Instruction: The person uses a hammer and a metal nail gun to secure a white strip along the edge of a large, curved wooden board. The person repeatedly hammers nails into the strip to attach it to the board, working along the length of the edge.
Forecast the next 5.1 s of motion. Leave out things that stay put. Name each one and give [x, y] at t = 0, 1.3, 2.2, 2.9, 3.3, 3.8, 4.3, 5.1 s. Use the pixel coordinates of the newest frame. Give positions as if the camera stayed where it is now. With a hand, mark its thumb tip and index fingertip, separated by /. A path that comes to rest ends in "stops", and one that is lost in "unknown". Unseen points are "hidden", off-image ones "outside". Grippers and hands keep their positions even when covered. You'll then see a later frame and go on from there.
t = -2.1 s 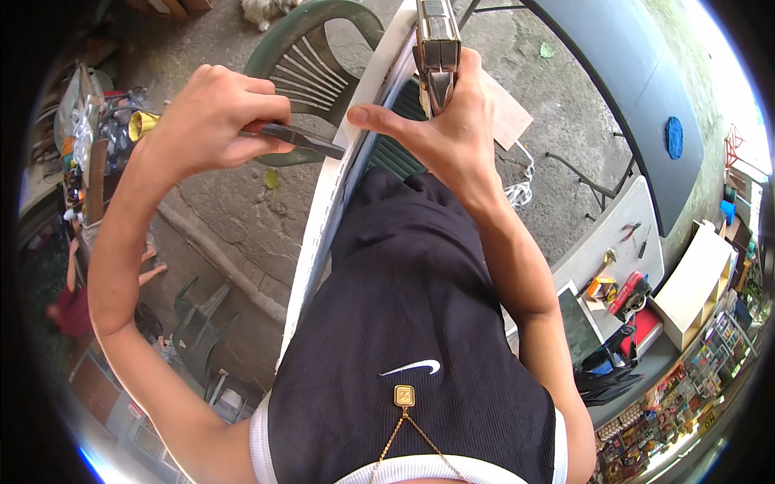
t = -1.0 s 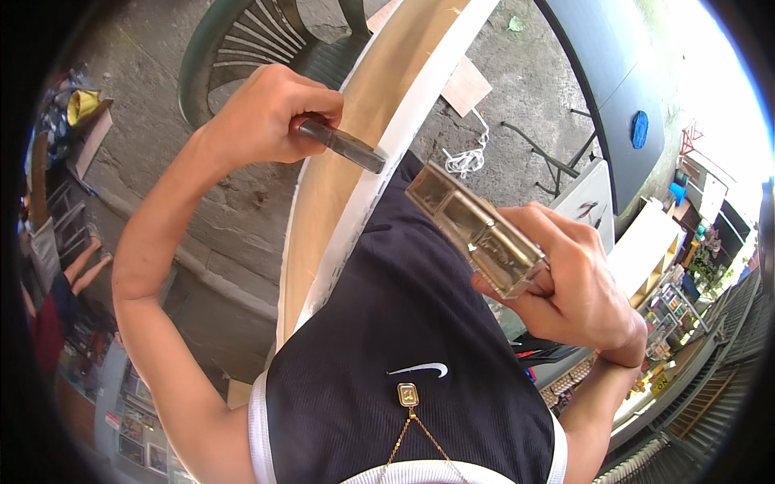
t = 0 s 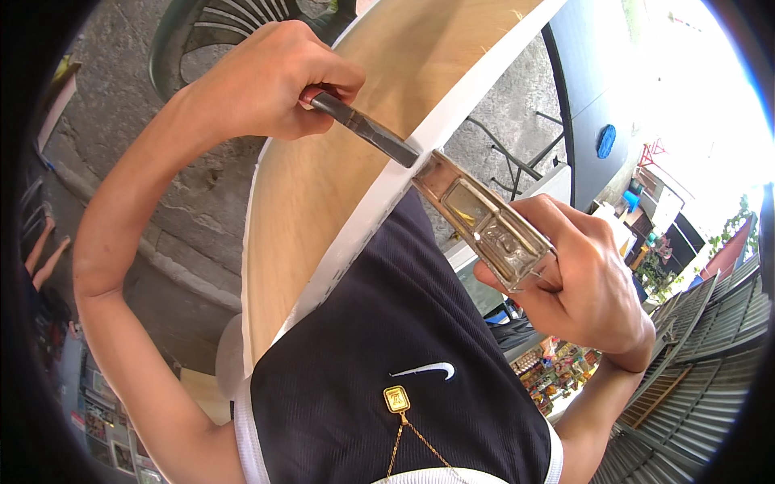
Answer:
red-handled pliers: [356, 121] [327, 115] [330, 88] [341, 105] [355, 111] [364, 113] [354, 105] [315, 51]
metal staple gun: [487, 223] [586, 63] [558, 66] [529, 179] [495, 214] [498, 206] [559, 143] [537, 36]
large wooden board with white canvas edge: [357, 163] [352, 143] [388, 146] [358, 140] [361, 149] [359, 158] [354, 142] [370, 108]
left hand: [313, 112]/[323, 97] [301, 129]/[309, 102] [284, 95]/[303, 53] [305, 94]/[327, 81] [314, 104]/[333, 90] [326, 106]/[335, 91] [319, 107]/[330, 90] [283, 77]/[295, 34]
right hand: [501, 268]/[508, 230] [459, 90]/[555, 54] [464, 65]/[549, 51] [493, 249]/[515, 185] [496, 263]/[513, 217] [500, 249]/[517, 215] [519, 222]/[547, 204] [432, 71]/[522, 32]

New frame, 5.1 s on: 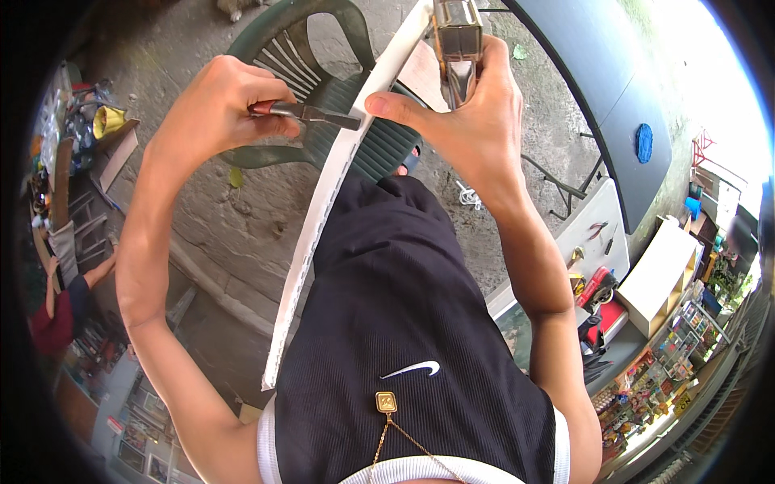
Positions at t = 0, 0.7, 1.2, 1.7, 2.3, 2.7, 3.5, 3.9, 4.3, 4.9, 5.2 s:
red-handled pliers: [305, 113] [320, 122] [346, 137] [359, 136] [355, 135] [333, 133] [321, 130] [325, 121] [328, 120] [325, 100] [328, 96]
metal staple gun: [458, 46] [477, 67] [457, 214] [460, 199] [503, 78] [496, 73] [519, 109] [466, 33] [467, 31] [457, 3] [462, 13]
large wooden board with white canvas edge: [346, 145] [356, 148] [360, 166] [358, 170] [362, 165] [355, 154] [370, 126] [371, 122] [371, 128] [375, 120] [375, 127]
left hand: [288, 134]/[288, 103] [304, 125]/[310, 109] [341, 136]/[340, 122] [346, 131]/[333, 121] [338, 138]/[331, 124] [314, 147]/[316, 121] [319, 145]/[301, 131] [322, 136]/[301, 128] [327, 138]/[301, 128] [309, 116]/[295, 90] [301, 111]/[297, 87]
right hand: [375, 107]/[456, 48] [397, 128]/[468, 62] [492, 275]/[473, 198] [494, 243]/[474, 182] [466, 145]/[511, 149] [488, 83]/[484, 94] [500, 126]/[505, 117] [476, 54]/[516, 64] [470, 74]/[484, 64] [413, 76]/[481, 11] [416, 79]/[484, 21]

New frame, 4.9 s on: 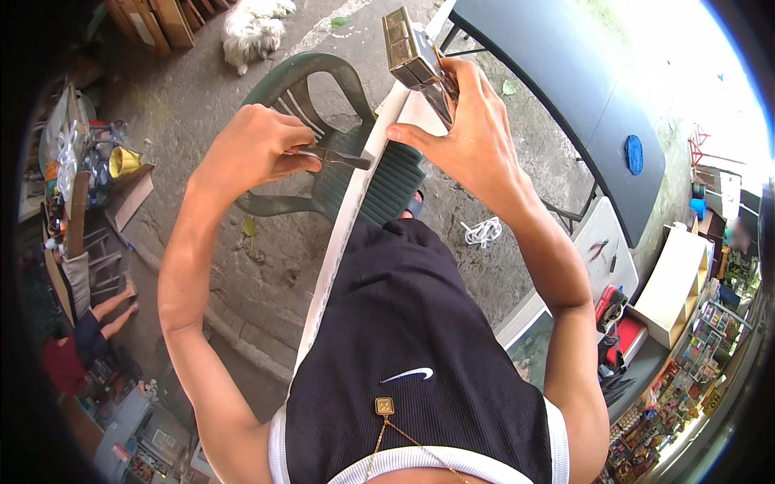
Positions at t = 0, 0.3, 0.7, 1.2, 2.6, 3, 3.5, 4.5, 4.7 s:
red-handled pliers: [325, 155] [327, 152] [338, 166] [359, 177] [363, 173] [361, 166] [330, 158] [270, 165] [269, 171]
metal staple gun: [420, 63] [425, 71] [465, 154] [451, 214] [448, 203] [444, 187] [399, 145] [358, 107] [358, 107]
large wooden board with white canvas edge: [366, 169] [366, 176] [365, 184] [370, 200] [363, 208] [359, 197] [368, 137] [398, 85] [398, 82]
left hand: [313, 169]/[300, 147] [306, 165]/[302, 145] [323, 169]/[325, 159] [343, 183]/[343, 171] [347, 181]/[346, 168] [345, 174]/[342, 164] [334, 171]/[316, 164] [291, 173]/[284, 164] [286, 177]/[269, 176]
right hand: [392, 130]/[441, 66] [394, 132]/[446, 73] [457, 211]/[472, 169] [476, 257]/[463, 201] [448, 260]/[466, 195] [445, 222]/[476, 206] [395, 189]/[412, 163] [304, 155]/[365, 105] [302, 159]/[362, 106]

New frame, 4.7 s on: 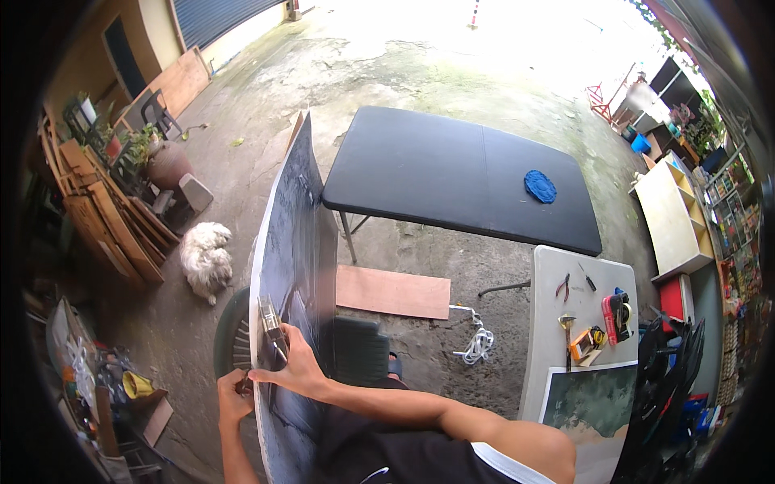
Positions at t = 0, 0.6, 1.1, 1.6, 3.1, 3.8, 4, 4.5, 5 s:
red-handled pliers: [246, 385] [235, 369] [232, 360] [232, 359] [232, 357] [230, 356] [227, 356] [226, 359] hidden
metal staple gun: [272, 329] [281, 324] [284, 323] hidden [283, 325] [260, 304] [278, 267] [251, 290] [254, 321]
large wooden board with white canvas edge: [294, 296] [269, 364] [271, 376] [270, 371] [263, 368] [285, 382] [284, 383] [284, 408] [285, 438]
left hand: [259, 386]/[248, 388] [235, 384]/[234, 364] [225, 369]/[229, 354] [223, 367]/[228, 352] [220, 364]/[226, 350] [220, 364]/[225, 351] [218, 365]/[223, 351] [222, 366]/[224, 352] [215, 357]/[215, 343]

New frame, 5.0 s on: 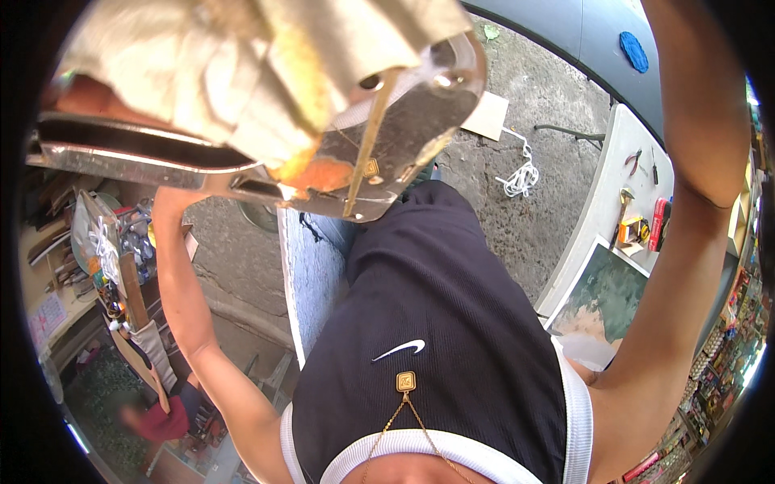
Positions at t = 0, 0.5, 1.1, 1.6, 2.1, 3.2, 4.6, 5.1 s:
red-handled pliers: hidden hidden [259, 150] [270, 140] [283, 122] [280, 136] [273, 157] [286, 139]
metal staple gun: [285, 115] [277, 114] [336, 10] [362, 90] [365, 91] [363, 96] [405, 32] [364, 51]
large wooden board with white canvas edge: [315, 260] [314, 259] [312, 164] [310, 157] [327, 174] [310, 170] [321, 141] [321, 145]
left hand: [228, 157]/[229, 138] [229, 155]/[229, 136] [249, 170]/[254, 147] [261, 165]/[264, 145] [280, 138]/[270, 136] [274, 158]/[264, 149] [269, 180]/[269, 157] [286, 161]/[284, 139]
right hand: [673, 117]/[682, 113] [661, 60]/[665, 44] [328, 62]/[335, 26] [379, 125]/[390, 103] [377, 110]/[398, 93] [371, 123]/[384, 102] [388, 96]/[408, 41] [318, 109]/[371, 55]

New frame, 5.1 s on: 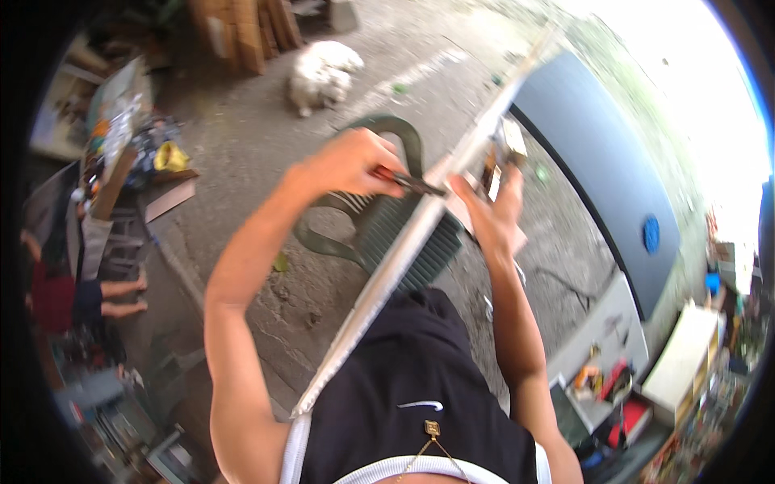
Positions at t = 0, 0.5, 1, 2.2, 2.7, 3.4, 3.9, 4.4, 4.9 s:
red-handled pliers: [406, 181] [387, 164] [389, 170] [406, 209] [418, 224] [426, 222] [429, 222] [424, 216] [411, 199]
metal staple gun: [501, 160] [479, 153] [478, 155] [515, 219] [501, 262] [502, 255] [511, 248] [511, 205] [502, 198]
large wooden board with white canvas edge: [430, 206] [410, 202] [414, 199] [429, 221] [432, 236] [432, 238] [431, 238] [433, 237] [429, 226]
left hand: [394, 198]/[402, 180] [374, 172]/[381, 157] [368, 176]/[363, 156] [384, 212]/[386, 193] [405, 229]/[402, 212] [411, 226]/[406, 213] [412, 227]/[408, 214] [401, 218]/[407, 205] [378, 196]/[399, 173]
right hand: [449, 179]/[497, 163] [425, 168]/[478, 158] [427, 172]/[472, 161] [486, 272]/[505, 228] [524, 296]/[509, 241] [527, 279]/[510, 236] [523, 278]/[525, 246] [512, 239]/[542, 232] [502, 230]/[540, 229]

